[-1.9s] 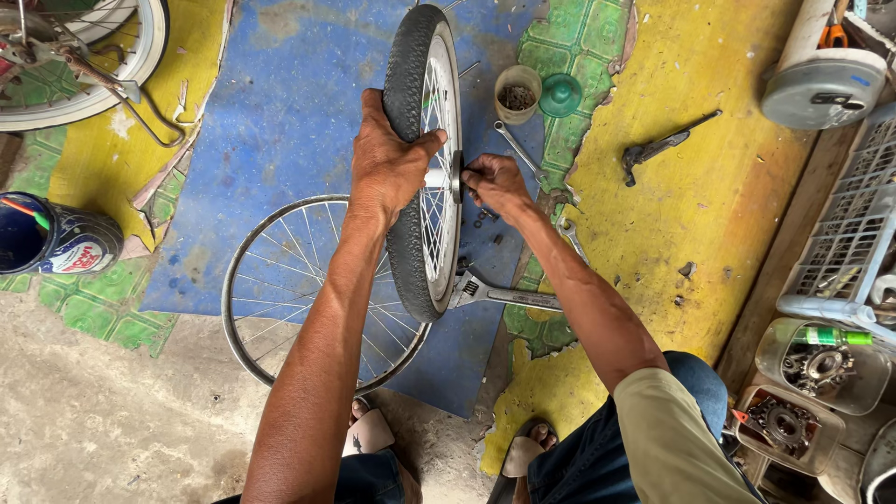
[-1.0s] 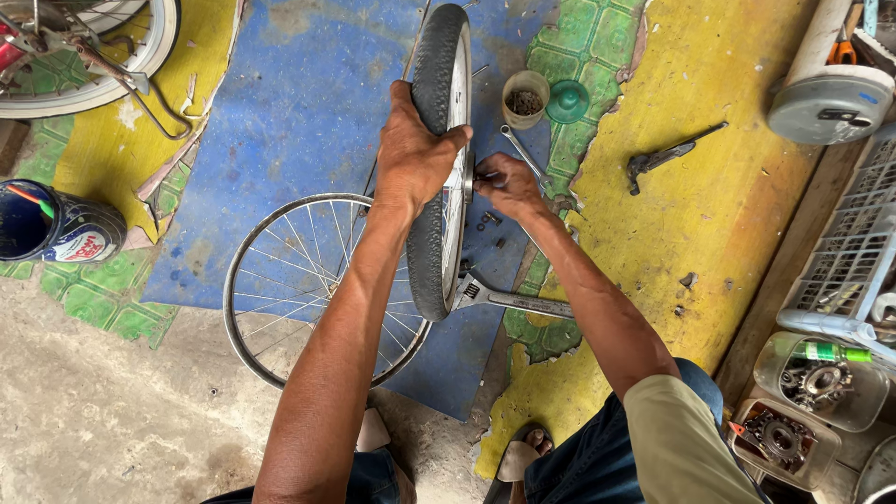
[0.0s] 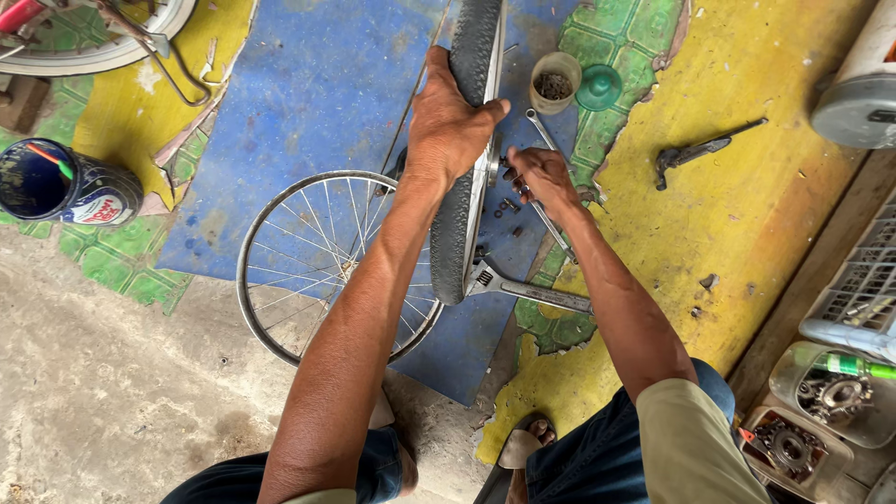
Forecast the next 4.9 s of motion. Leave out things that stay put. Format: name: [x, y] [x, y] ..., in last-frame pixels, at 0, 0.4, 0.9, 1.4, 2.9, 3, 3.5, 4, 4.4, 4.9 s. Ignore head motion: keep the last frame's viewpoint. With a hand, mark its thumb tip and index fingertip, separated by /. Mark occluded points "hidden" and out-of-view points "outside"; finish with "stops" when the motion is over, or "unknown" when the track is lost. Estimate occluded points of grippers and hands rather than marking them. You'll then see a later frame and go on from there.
bicycle wheel with grey tire and white rim: [469, 147] [472, 150] [464, 136] [485, 126] [494, 149] [497, 148] [509, 140] [502, 133] [491, 125] [471, 122]
left hand: [504, 104]/[454, 61] [508, 111]/[462, 75] [502, 95]/[455, 54] [520, 83]/[473, 46] [532, 109]/[483, 70] [536, 105]/[483, 61] [550, 98]/[499, 57] [543, 67]/[481, 33] [505, 42]/outside [476, 38]/outside
right hand: [508, 158]/[508, 168] [508, 155]/[506, 166] [507, 153]/[504, 153] [517, 148]/[514, 145] [529, 155]/[526, 159] [530, 158]/[529, 158] [533, 158]/[531, 157] [535, 149]/[533, 155] [523, 143]/[519, 154] [503, 144]/[506, 144]

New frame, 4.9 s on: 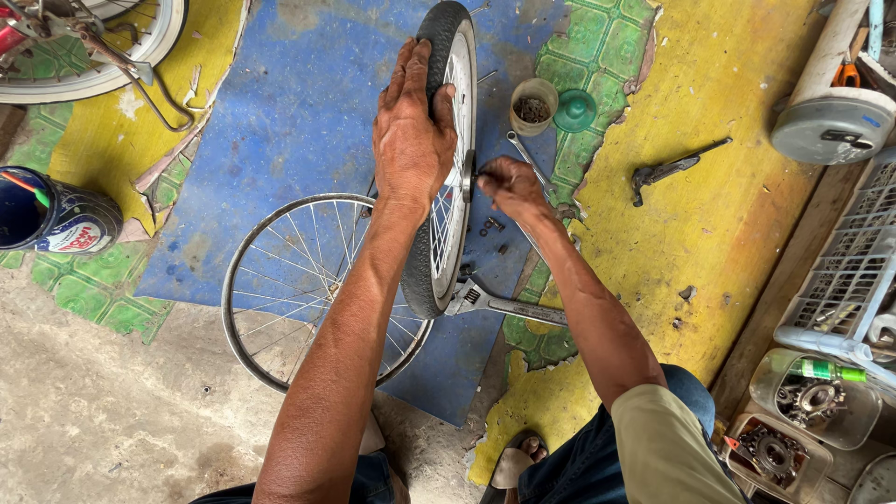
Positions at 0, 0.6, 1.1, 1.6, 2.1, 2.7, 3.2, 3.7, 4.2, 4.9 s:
bicycle wheel with grey tire and white rim: [441, 164] [456, 166] [467, 171] [459, 166] [448, 158] [444, 157] [453, 161] [458, 168] [454, 169] [446, 166]
left hand: [443, 93]/[420, 44] [464, 91]/[442, 41] [475, 98]/[453, 48] [463, 92]/[441, 44] [455, 83]/[432, 37] [454, 82]/[432, 35] [468, 90]/[445, 42] [474, 96]/[453, 49] [469, 99]/[447, 49] [454, 94]/[431, 48]
right hand: [475, 178]/[478, 177] [492, 175]/[494, 190] [495, 183]/[498, 177] [492, 180]/[495, 187] [483, 175]/[487, 174] [487, 168]/[485, 181] [490, 174]/[487, 177] [492, 184]/[493, 175] [496, 179]/[496, 187] [488, 183]/[489, 181]

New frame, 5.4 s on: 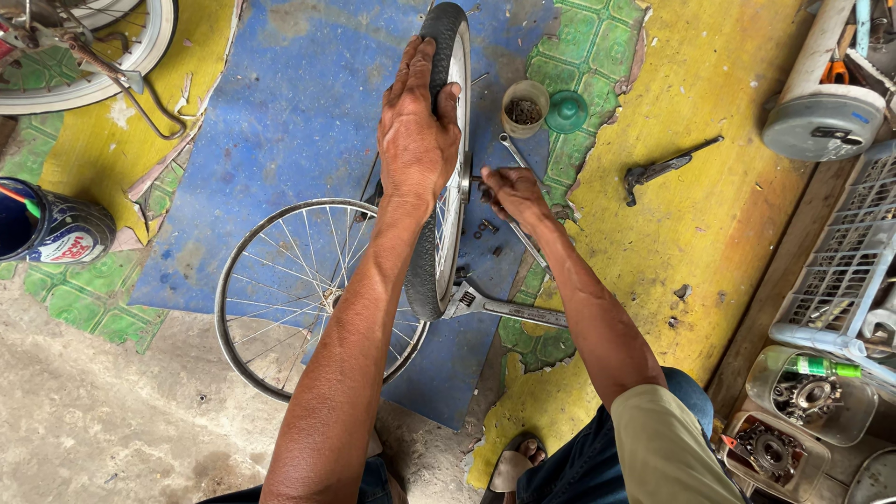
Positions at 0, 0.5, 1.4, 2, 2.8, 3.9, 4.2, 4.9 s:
bicycle wheel with grey tire and white rim: [440, 165] [442, 163] [428, 167] [426, 171] [426, 154] [414, 155] [427, 170] [406, 167]
left hand: [450, 89]/[427, 41] [456, 91]/[434, 44] [436, 94]/[413, 47] [436, 96]/[412, 48] [435, 88]/[411, 42] [420, 104]/[399, 68] [429, 118]/[408, 84] [403, 94]/[383, 62]
right hand: [480, 174]/[482, 187] [482, 184]/[485, 177] [476, 182]/[475, 182] [475, 175]/[475, 184] [490, 204]/[486, 194] [453, 174]/[453, 169] [462, 183]/[460, 176] [533, 220]/[539, 222]

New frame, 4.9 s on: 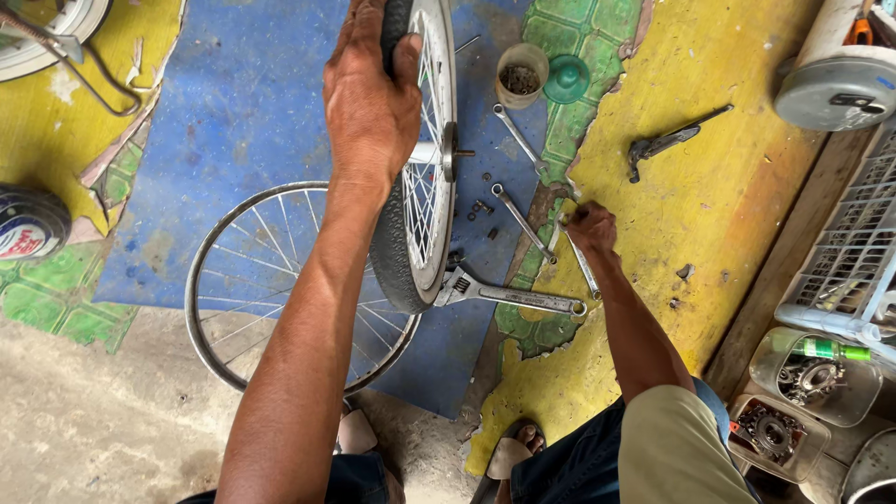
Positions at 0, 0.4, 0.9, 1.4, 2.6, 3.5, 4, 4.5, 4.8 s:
bicycle wheel with grey tire and white rim: [417, 148] [425, 114] [434, 89] [431, 108] [429, 126] [438, 113] [433, 116] [429, 126] [425, 134]
silver combination wrench: [521, 140] [521, 140] [521, 140] [521, 140] [521, 140] [513, 169] [488, 165] [487, 169] [488, 172]
silver open-ended wrench: [584, 262] [573, 240] [518, 168] [494, 164] hidden [601, 239] stops
left hand: [411, 38]/outside outside outside outside [436, 14]/outside outside outside [441, 23]/outside [437, 42]/outside
right hand: [565, 207]/[571, 210] [560, 233]/[576, 232] [498, 157]/[494, 135] [471, 143]/[470, 119] [539, 171]/[552, 145] [500, 154]/[501, 150] [472, 149]/[477, 144] [470, 155]/[469, 144] [470, 158]/[470, 145]

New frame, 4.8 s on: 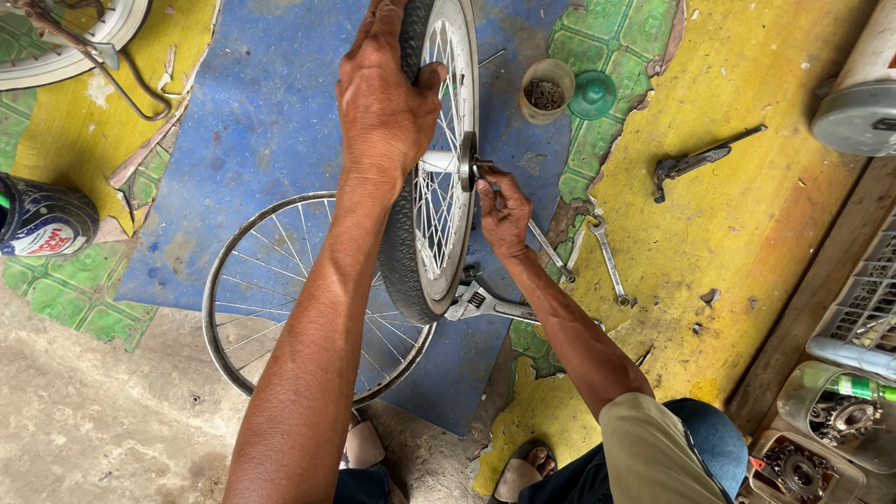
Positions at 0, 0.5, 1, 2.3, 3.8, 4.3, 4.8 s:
bicycle wheel with grey tire and white rim: [428, 157] [427, 166] [486, 186] [454, 175] [476, 197] [478, 206] [455, 212]
silver combination wrench: [493, 190] [491, 194] hidden [491, 232] [536, 285] hidden hidden
left hand: [442, 72]/outside [438, 85]/[400, 16] [574, 161]/[520, 50] [397, 171]/[392, 190] [411, 173]/[415, 189] [409, 166]/[413, 174] [448, 174]/[426, 121]
right hand: [476, 177]/[476, 164] [476, 174]/[476, 166] [521, 202]/[525, 184] [485, 200]/[485, 183] [547, 241]/[530, 182] [493, 194]/[510, 164] [444, 209]/[471, 148]

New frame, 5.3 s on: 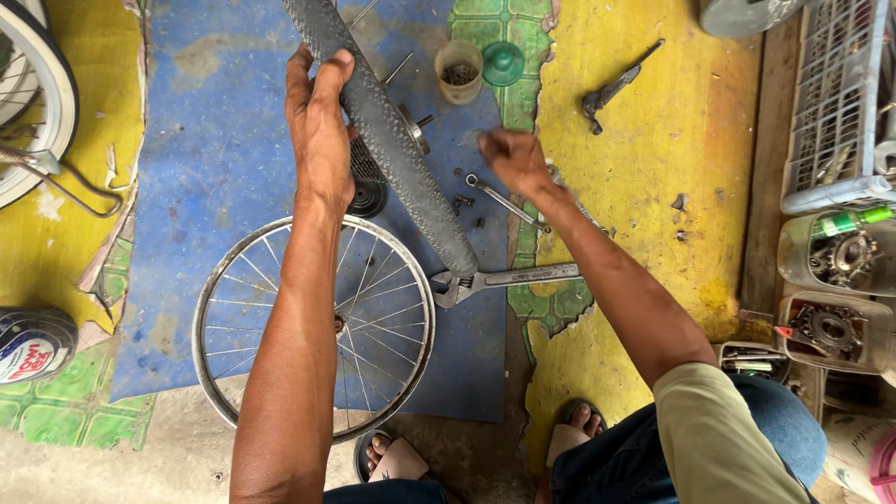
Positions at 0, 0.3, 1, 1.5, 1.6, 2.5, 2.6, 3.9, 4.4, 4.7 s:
bicycle wheel with grey tire and white rim: [385, 137] [417, 146] [432, 142] [432, 154] [429, 156] [438, 164] [438, 166] [447, 173] stops
left hand: [343, 67]/[312, 42] [381, 67]/[341, 40] [426, 80]/[368, 45] [448, 153]/[398, 92] [440, 158]/[394, 96] [370, 151]/[383, 187] [368, 155]/[379, 191] [381, 173]/[380, 177] [374, 176]/[385, 185] [375, 167]/[383, 208]
right hand: [479, 138]/[480, 146] [474, 195]/[470, 194] [490, 133]/[480, 139] [460, 149]/[450, 143] [450, 156]/[446, 148] [457, 152]/[456, 160] [459, 152]/[458, 161] [469, 159]/[465, 154] [462, 162]/[456, 157] [461, 160]/[454, 154]

